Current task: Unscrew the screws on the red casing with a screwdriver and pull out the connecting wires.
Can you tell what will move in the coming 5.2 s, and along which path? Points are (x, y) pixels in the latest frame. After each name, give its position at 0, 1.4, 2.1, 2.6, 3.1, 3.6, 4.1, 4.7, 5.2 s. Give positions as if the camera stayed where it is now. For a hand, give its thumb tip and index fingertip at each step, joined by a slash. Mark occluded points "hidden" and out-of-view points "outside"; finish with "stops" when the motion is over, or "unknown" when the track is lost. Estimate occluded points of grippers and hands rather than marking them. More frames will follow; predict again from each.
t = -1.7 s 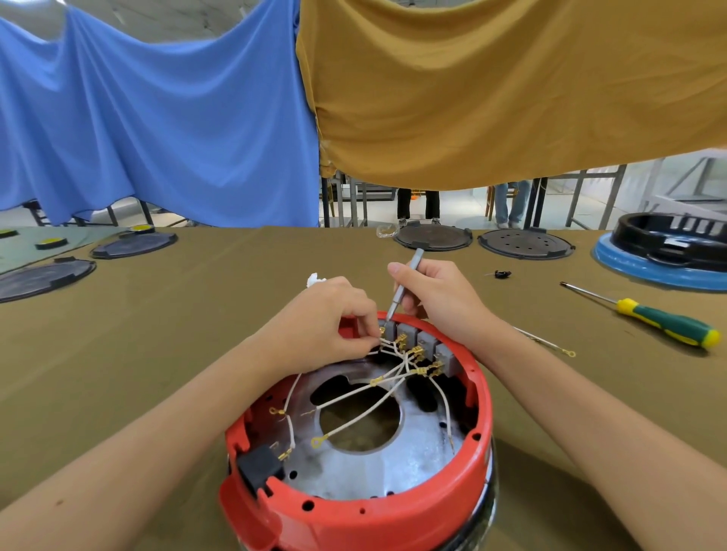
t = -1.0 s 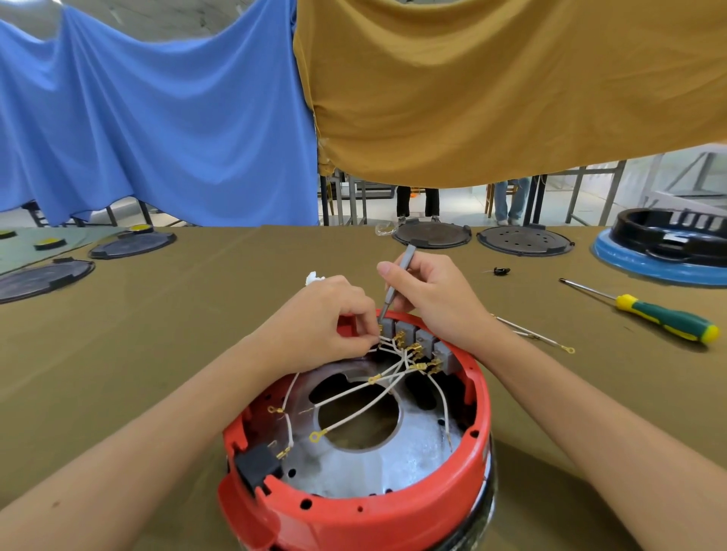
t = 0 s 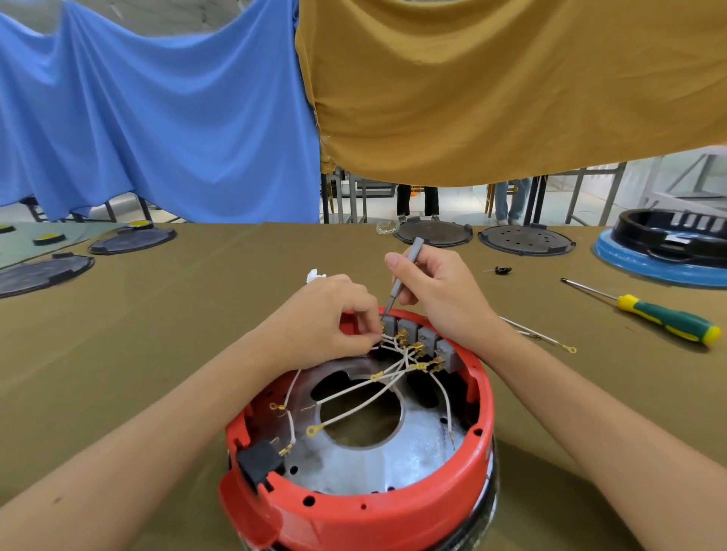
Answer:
small gray screwdriver: (403, 274) (401, 276) (400, 276) (400, 275) (402, 278) (401, 277) (402, 281) (404, 277) (425, 241)
white wire with several brass terminals: (400, 376) (402, 376) (407, 376) (401, 377) (400, 375) (401, 376) (400, 374) (399, 363) (405, 283)
left hand: (378, 336)/(373, 338) (381, 339)/(376, 338) (380, 336)/(380, 335) (378, 337)/(379, 336) (379, 335)/(380, 336) (380, 339)/(381, 339) (377, 336)/(380, 336) (379, 333)/(378, 332) (364, 298)/(359, 297)
right hand: (387, 253)/(392, 283) (387, 253)/(391, 283) (385, 256)/(391, 286) (385, 255)/(393, 284) (388, 255)/(395, 287) (389, 254)/(394, 285) (390, 258)/(402, 293) (392, 252)/(398, 287) (403, 230)/(400, 251)

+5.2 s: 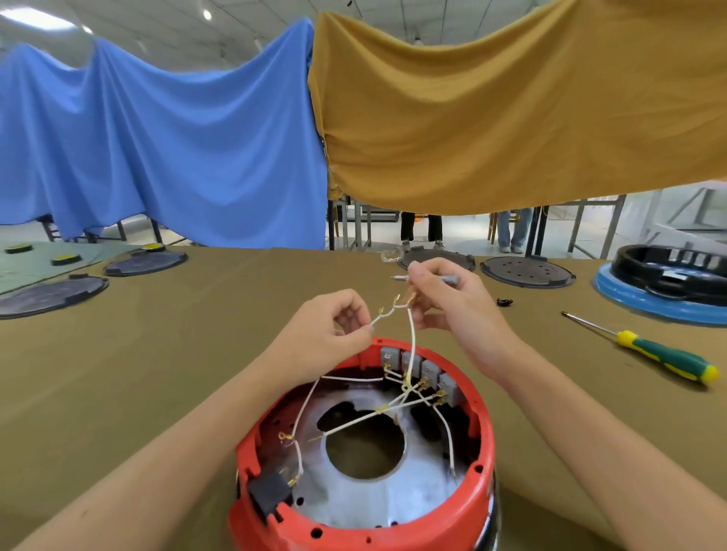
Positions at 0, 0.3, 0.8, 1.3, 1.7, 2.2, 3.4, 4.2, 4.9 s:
small gray screwdriver: (429, 278) (424, 286) (436, 284) (472, 277) (508, 282) (558, 297) (559, 327) (539, 345) (526, 321)
round red casing: (365, 454) (365, 454) (365, 454) (365, 454) (365, 454) (393, 448) (413, 427) (411, 429) (415, 444)
white wire with several brass terminals: (410, 318) (415, 323) (425, 322) (453, 313) (485, 306) (536, 319) (550, 362) hidden hidden
left hand: (370, 330)/(365, 329) (369, 319)/(364, 320) (361, 294)/(364, 281) (385, 299)/(387, 293) (375, 318)/(380, 280) (339, 334)/(366, 328) (354, 335)/(381, 328) (352, 336)/(379, 328) (364, 337)/(380, 344)
right hand: (409, 268)/(406, 287) (397, 306)/(403, 291) (405, 311)/(408, 292) (438, 299)/(451, 283) (476, 294)/(484, 278) (530, 307)/(536, 297) (538, 328)/(541, 322) (515, 356)/(520, 342) (517, 322)/(505, 324)

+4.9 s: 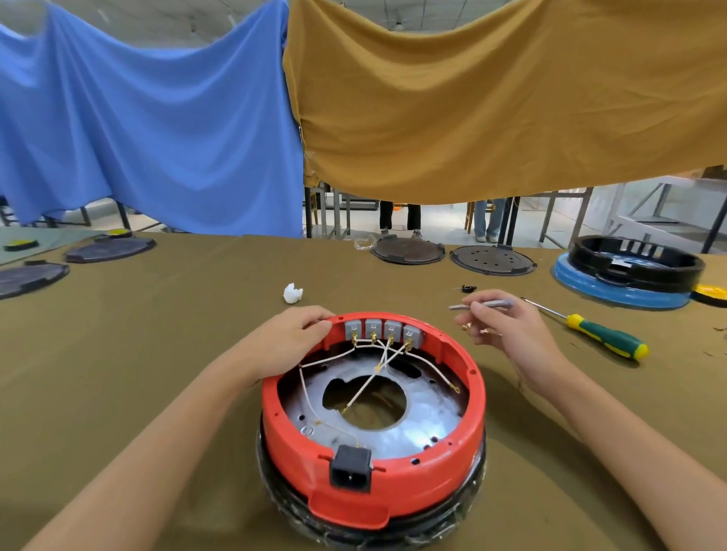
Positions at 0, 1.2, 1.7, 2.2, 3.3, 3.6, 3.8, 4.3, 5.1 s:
small gray screwdriver: (482, 304) (452, 307) (453, 302) (430, 294) (424, 315) stops
round red casing: (373, 418) (382, 414) (385, 427) (368, 433) (363, 433) stops
long white wire with brass ends: (374, 375) (374, 375) (374, 375) (374, 375) (368, 390) stops
left hand: (329, 320)/(344, 327) (343, 315)/(358, 321) (347, 338)/(360, 328) (339, 330)/(363, 327) (401, 352)/(395, 359) stops
right hand: (474, 306)/(463, 307) (441, 323)/(434, 304) (451, 299)/(439, 292) (426, 270)/(422, 294) (408, 304)/(416, 320) (401, 313)/(412, 327) (405, 305)/(413, 323) stops

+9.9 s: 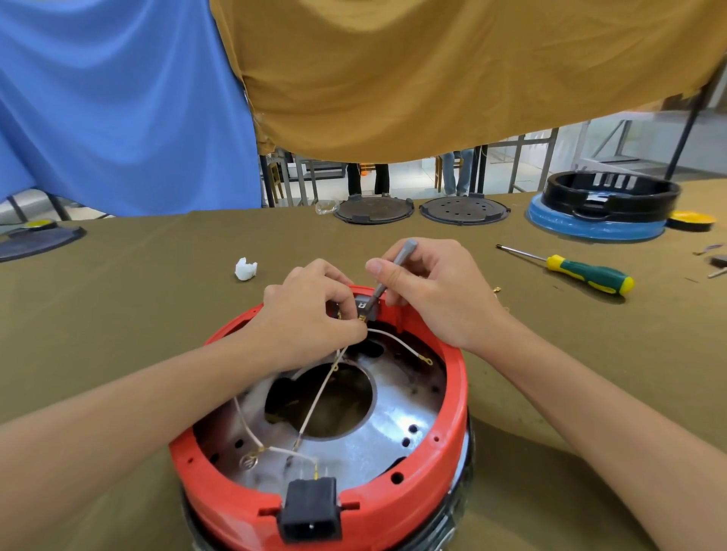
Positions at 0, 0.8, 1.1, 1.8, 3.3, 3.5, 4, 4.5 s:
small gray screwdriver: (389, 277) (414, 232) (405, 246) (475, 264) (400, 273) (394, 280) stops
long white wire with brass ends: (326, 381) (329, 337) (342, 335) (494, 316) hidden hidden hidden hidden
left hand: (368, 327)/(354, 333) (375, 273)/(366, 288) (375, 273)/(367, 285) (324, 291)/(336, 287) (371, 320)/(353, 328) (370, 324)/(357, 331) (368, 317)/(360, 333) (370, 318)/(356, 335)
right hand: (369, 263)/(379, 283) (399, 228)/(391, 238) (373, 262)/(384, 244) (462, 269)/(454, 262) (382, 268)/(389, 286) (379, 272)/(384, 288) (376, 275)/(380, 288) (375, 266)/(381, 284)

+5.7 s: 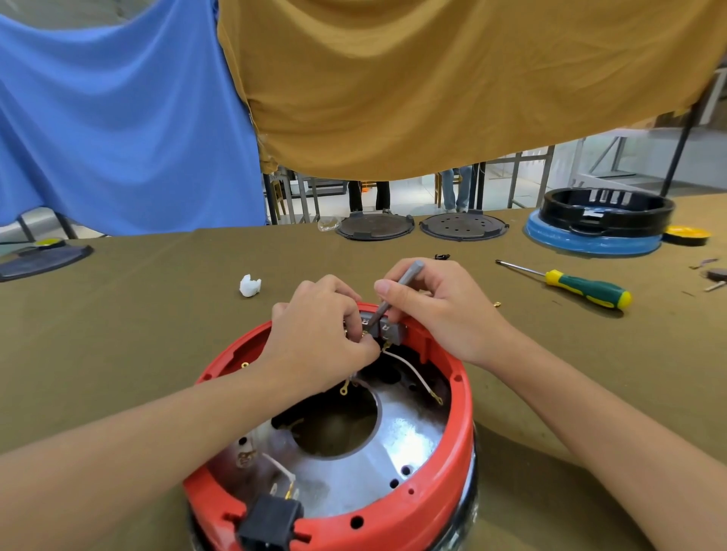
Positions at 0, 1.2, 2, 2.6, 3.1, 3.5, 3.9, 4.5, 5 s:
small gray screwdriver: (394, 293) (416, 255) (407, 251) (425, 251) (445, 241) (486, 270) (444, 245) (395, 289) (383, 296)
short white wire with brass ends: (353, 371) (379, 305) (381, 278) (384, 277) (401, 272) (482, 301) (470, 314) hidden hidden
left hand: (371, 337)/(355, 349) (389, 300)/(381, 306) (380, 283)/(386, 284) (383, 284)/(388, 289) (384, 281)/(390, 281) (301, 335)/(311, 326) (312, 331)/(328, 324) (350, 343)/(350, 337) (351, 343)/(349, 344)
right hand: (378, 281)/(384, 298) (390, 272)/(394, 262) (409, 255)/(398, 248) (401, 257)/(403, 239) (428, 248)/(428, 233) (467, 280)/(468, 270) (433, 239)/(420, 241) (371, 282)/(382, 298) (361, 290)/(372, 305)

